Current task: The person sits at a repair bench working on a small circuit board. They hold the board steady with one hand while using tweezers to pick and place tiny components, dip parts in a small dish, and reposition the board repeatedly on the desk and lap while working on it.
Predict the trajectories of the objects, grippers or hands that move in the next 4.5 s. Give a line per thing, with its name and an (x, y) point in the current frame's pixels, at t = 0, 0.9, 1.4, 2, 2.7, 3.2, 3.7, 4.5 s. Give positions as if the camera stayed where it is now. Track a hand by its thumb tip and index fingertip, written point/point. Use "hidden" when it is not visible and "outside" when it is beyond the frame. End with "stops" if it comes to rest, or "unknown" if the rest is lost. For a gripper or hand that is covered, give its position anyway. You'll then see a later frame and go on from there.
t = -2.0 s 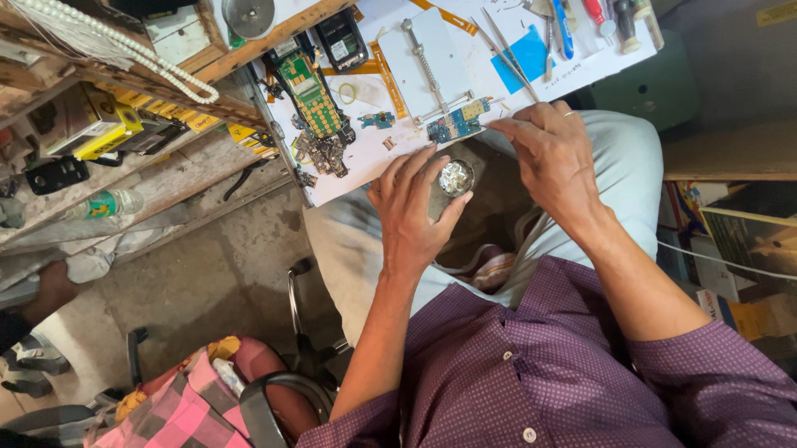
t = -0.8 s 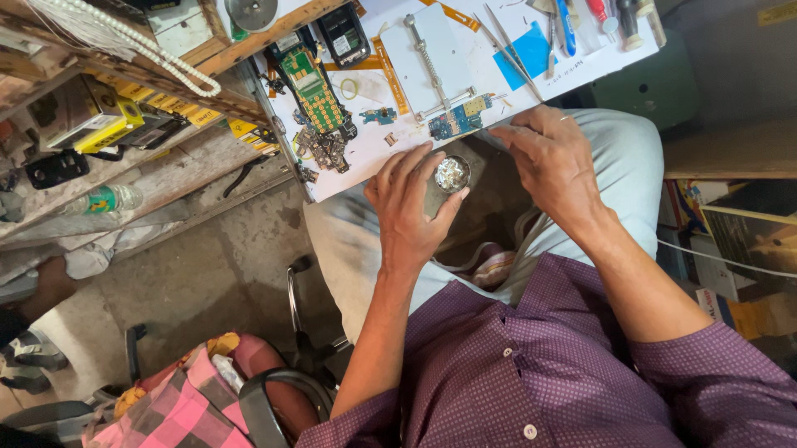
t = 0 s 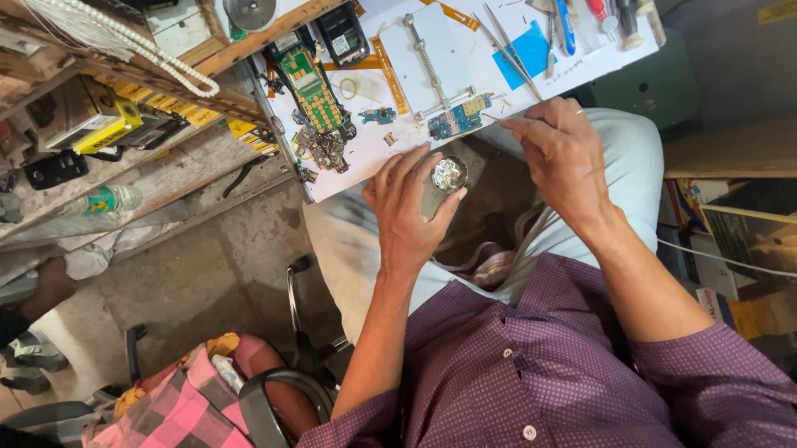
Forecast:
small round metal dish: (448, 174) (446, 174) (447, 174) (449, 172) (447, 170) (437, 170) (416, 169) (361, 99)
thin metal pick tool: (493, 118) (488, 123) (490, 127) (489, 125) (494, 123) (503, 86) (476, 18) (455, 112)
left hand: (461, 194)/(436, 157) (460, 194)/(434, 158) (459, 193)/(434, 157) (461, 193)/(436, 156) (462, 192)/(435, 156) (452, 190)/(424, 153) (439, 185)/(399, 159) (384, 109)/(342, 86)
right hand: (526, 140)/(507, 123) (517, 143)/(503, 127) (517, 147)/(506, 129) (518, 144)/(505, 126) (522, 144)/(509, 124) (524, 102)/(520, 87) (502, 36)/(491, 22) (471, 126)/(469, 109)

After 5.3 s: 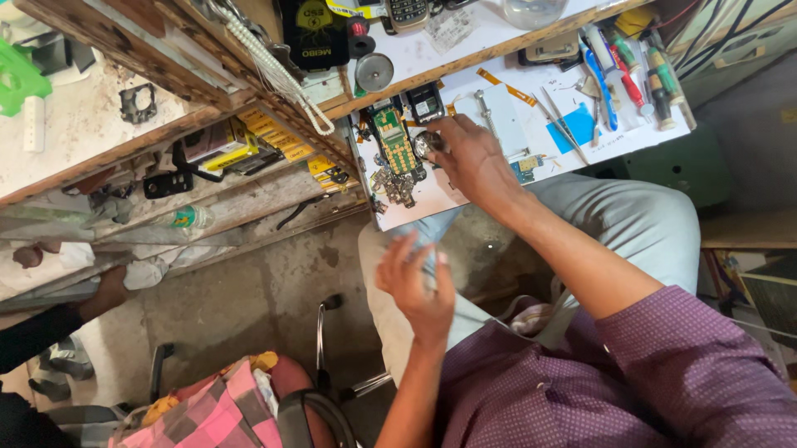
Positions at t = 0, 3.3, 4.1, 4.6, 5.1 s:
left hand: (442, 255)/(432, 246) (498, 213)/(494, 207) (465, 165)/(459, 158) (487, 197)/(479, 174) (486, 199)/(479, 172)
right hand: (436, 153)/(433, 130) outside/(796, 57) (511, 267)/(511, 262) stops

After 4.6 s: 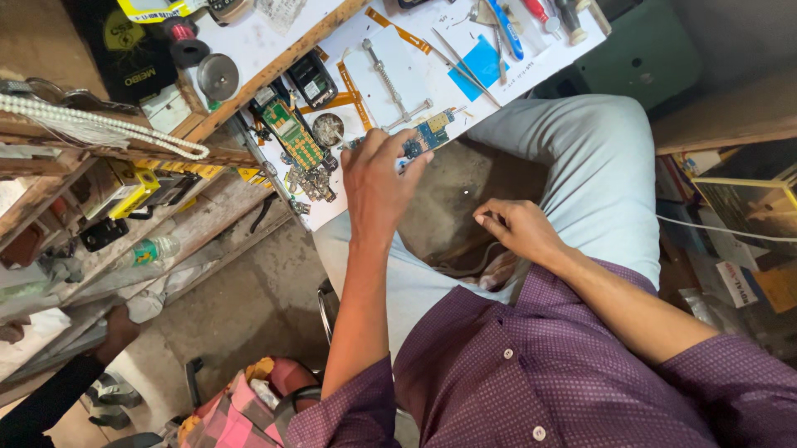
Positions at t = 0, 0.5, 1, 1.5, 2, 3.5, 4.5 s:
blue circuit board: (427, 134) (426, 139) (425, 144) (431, 156) (429, 154) (450, 147) (430, 163)
left hand: (430, 157)/(414, 135) (430, 159)/(414, 132) (430, 160)/(411, 131) (448, 173)/(418, 150) (454, 173)/(414, 159) (471, 183)/(419, 156) (414, 146)/(412, 139)
right hand: (479, 220)/(479, 213) (479, 221)/(478, 213) (479, 219)/(479, 213) (482, 186)/(477, 185) (471, 172)/(460, 168) (484, 153)/(481, 143) (470, 160)/(463, 165)

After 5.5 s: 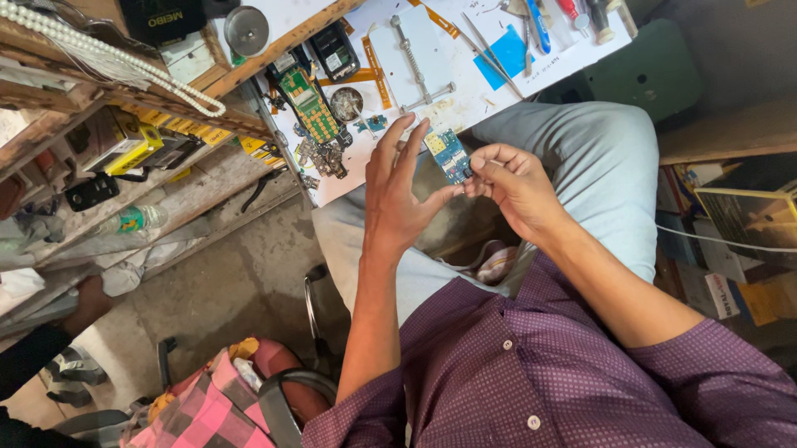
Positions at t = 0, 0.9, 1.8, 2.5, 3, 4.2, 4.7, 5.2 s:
blue circuit board: (448, 154) (445, 149) (447, 152) (433, 154) (411, 132) (442, 131) stops
left hand: (457, 194)/(425, 120) (452, 186)/(425, 117) (453, 187)/(425, 119) (442, 189)/(413, 121) (427, 166)/(384, 104) (449, 168)/(420, 106) (451, 168)/(430, 124) (450, 164)/(438, 139)
right hand: (480, 159)/(473, 162) (480, 160)/(475, 146) (478, 179)/(475, 148) (498, 179)/(492, 169) (461, 125)/(457, 108) (491, 83)/(490, 63) (534, 196)/(529, 186) (521, 203)/(516, 192)

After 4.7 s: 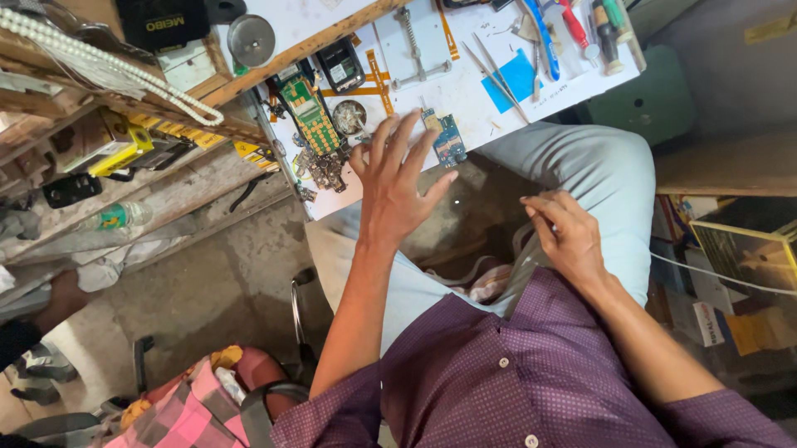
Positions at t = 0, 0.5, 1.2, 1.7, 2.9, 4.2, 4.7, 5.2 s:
blue circuit board: (445, 138) (441, 139) (440, 133) (433, 123) (417, 143) stops
thin metal pick tool: hidden hidden hidden hidden hidden (423, 169) (440, 179) (471, 167)
left hand: (451, 178)/(433, 134) (450, 175)/(440, 149) (451, 167)/(437, 142) (445, 153)/(429, 123) (434, 156)/(410, 125) (422, 195)/(433, 186) (441, 199)/(428, 182) (362, 124)/(320, 93)
right hand: (531, 210)/(526, 200) (517, 216)/(513, 205) (515, 208)/(510, 195) (515, 204)/(510, 192) (503, 205)/(499, 194) (490, 198)/(477, 188) (463, 165)/(451, 170) (481, 181)/(473, 177)

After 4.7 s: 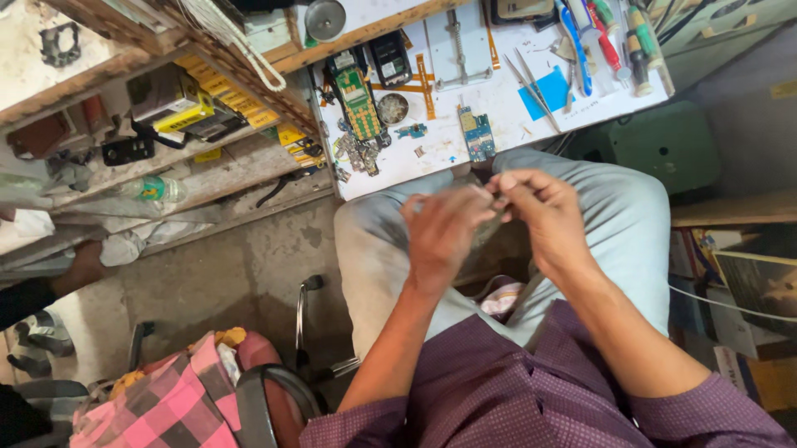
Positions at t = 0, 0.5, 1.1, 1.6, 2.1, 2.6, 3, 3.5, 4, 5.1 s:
small round metal dish: (392, 108) (392, 108) (451, 188) (470, 215) (466, 218) (460, 219) (459, 218) (459, 218) (461, 217) (450, 194)
thin metal pick tool: (487, 188) (516, 184) (517, 209) (494, 215) (478, 230) (477, 230) (476, 228) (479, 222) (479, 222) (468, 199)
left hand: (483, 210)/(474, 189) (413, 133)/(379, 99) (467, 207)/(439, 167) (478, 238)/(461, 199) (471, 238)/(453, 202) (466, 237)/(447, 205) (464, 238)/(446, 204) (464, 236)/(446, 204) (466, 234)/(447, 204) (460, 209)/(438, 184)
right hand: (509, 180)/(495, 184) (524, 200)/(515, 197) (525, 222)/(525, 211) (507, 228)/(507, 216) (491, 243)/(492, 231) (489, 244)/(491, 232) (489, 242)/(489, 231) (492, 235)/(492, 224) (490, 233)/(490, 223) (481, 208)/(477, 199)

